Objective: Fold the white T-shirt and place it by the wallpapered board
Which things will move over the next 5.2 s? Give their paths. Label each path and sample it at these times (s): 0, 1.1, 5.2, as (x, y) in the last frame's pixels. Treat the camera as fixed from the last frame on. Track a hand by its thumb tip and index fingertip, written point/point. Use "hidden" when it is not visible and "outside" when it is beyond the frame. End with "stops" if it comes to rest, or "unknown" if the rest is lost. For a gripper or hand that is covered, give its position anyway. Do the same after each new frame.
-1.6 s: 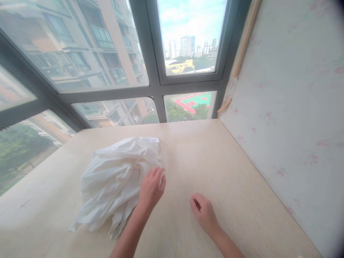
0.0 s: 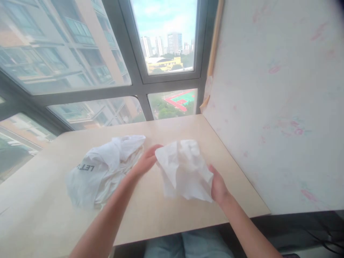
white T-shirt with small chest logo: (184, 171) (180, 183) (179, 175)
left hand: (163, 153)/(165, 151) (160, 185)/(163, 184) (189, 219)/(190, 209)
right hand: (208, 164)/(196, 162) (202, 185)/(199, 178) (163, 195)/(157, 195)

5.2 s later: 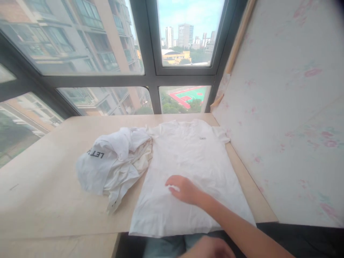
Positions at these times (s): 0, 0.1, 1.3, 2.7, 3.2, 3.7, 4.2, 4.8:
white T-shirt with small chest logo: (191, 172) (191, 172) (183, 162) (167, 151) (168, 152) (166, 152) (171, 154) (179, 155)
left hand: (197, 218)/(198, 208) (168, 185)/(172, 180) (151, 136)/(145, 135) (146, 141)/(147, 137) (149, 141)/(148, 139) (146, 142)/(147, 141) (148, 139)/(148, 138) (148, 129)/(141, 127)
right hand: (170, 190)/(165, 190) (199, 166)/(194, 163) (173, 126)/(172, 124) (145, 128)/(145, 128) (151, 127)/(149, 126) (143, 127)/(141, 127) (162, 125)/(162, 125) (179, 117)/(179, 118)

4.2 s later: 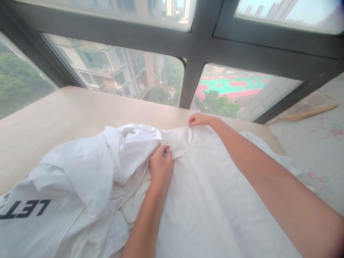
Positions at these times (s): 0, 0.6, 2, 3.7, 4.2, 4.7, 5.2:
white T-shirt with small chest logo: (215, 204) (206, 198) (209, 203) (199, 197) (204, 204) (206, 202) (206, 202)
left hand: (170, 152)/(170, 148) (171, 131)/(161, 124) (167, 149)/(165, 148) unknown
right hand: (191, 127)/(190, 126) (219, 120)/(217, 120) (218, 165)/(213, 155) outside outside outside (272, 144)/(267, 140)

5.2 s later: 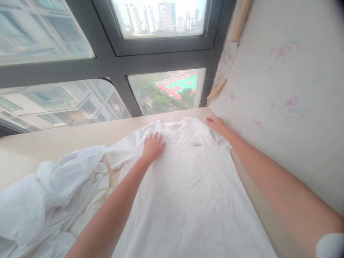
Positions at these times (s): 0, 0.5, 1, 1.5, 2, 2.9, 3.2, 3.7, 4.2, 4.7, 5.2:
white T-shirt with small chest logo: (182, 190) (181, 185) (183, 187) (186, 182) (188, 188) (192, 177) (192, 175) (191, 173) (193, 178) (189, 188) (189, 188)
left hand: (164, 142)/(163, 135) (165, 128)/(161, 122) (188, 128)/(190, 123) (206, 127)/(202, 120) (206, 127)/(203, 122) (215, 120)/(218, 119) (220, 124)/(221, 125) (216, 122)/(222, 120) (220, 117)/(221, 116) (180, 141)/(181, 135) (131, 254)/(134, 228)
right hand: (207, 122)/(206, 120) (190, 113)/(192, 114) (211, 123)/(206, 119) (220, 115)/(219, 113) (218, 130)/(226, 124) (224, 135)/(226, 130) (223, 135)/(225, 133) (226, 136)/(227, 131) (231, 136)/(232, 130) (224, 141)/(220, 136) (173, 153)/(169, 145)

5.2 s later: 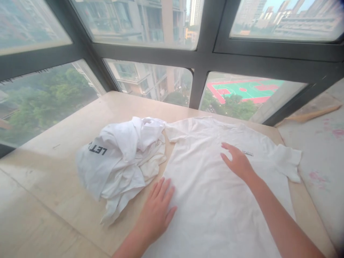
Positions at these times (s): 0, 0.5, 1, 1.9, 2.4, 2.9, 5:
white T-shirt with small chest logo: (220, 190) (203, 188) (204, 180) (208, 176) (208, 175) (209, 176) (237, 191)
right hand: (224, 154)/(222, 145) (164, 129)/(166, 124) (177, 115)/(175, 114) (190, 120)/(193, 120) (182, 118)/(182, 118) (170, 120)/(168, 121) (212, 115)/(211, 111)

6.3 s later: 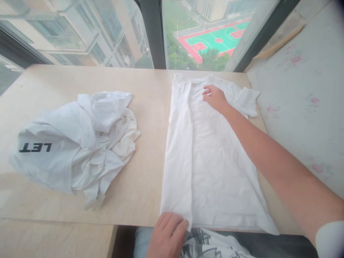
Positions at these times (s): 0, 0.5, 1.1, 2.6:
left hand: (180, 227)/(189, 227) (184, 218)/(192, 204) (189, 215)/(193, 193) (196, 175)/(201, 167)
right hand: (205, 98)/(203, 90) (231, 147)/(226, 136) (243, 140)/(242, 132) (238, 108)/(241, 98)

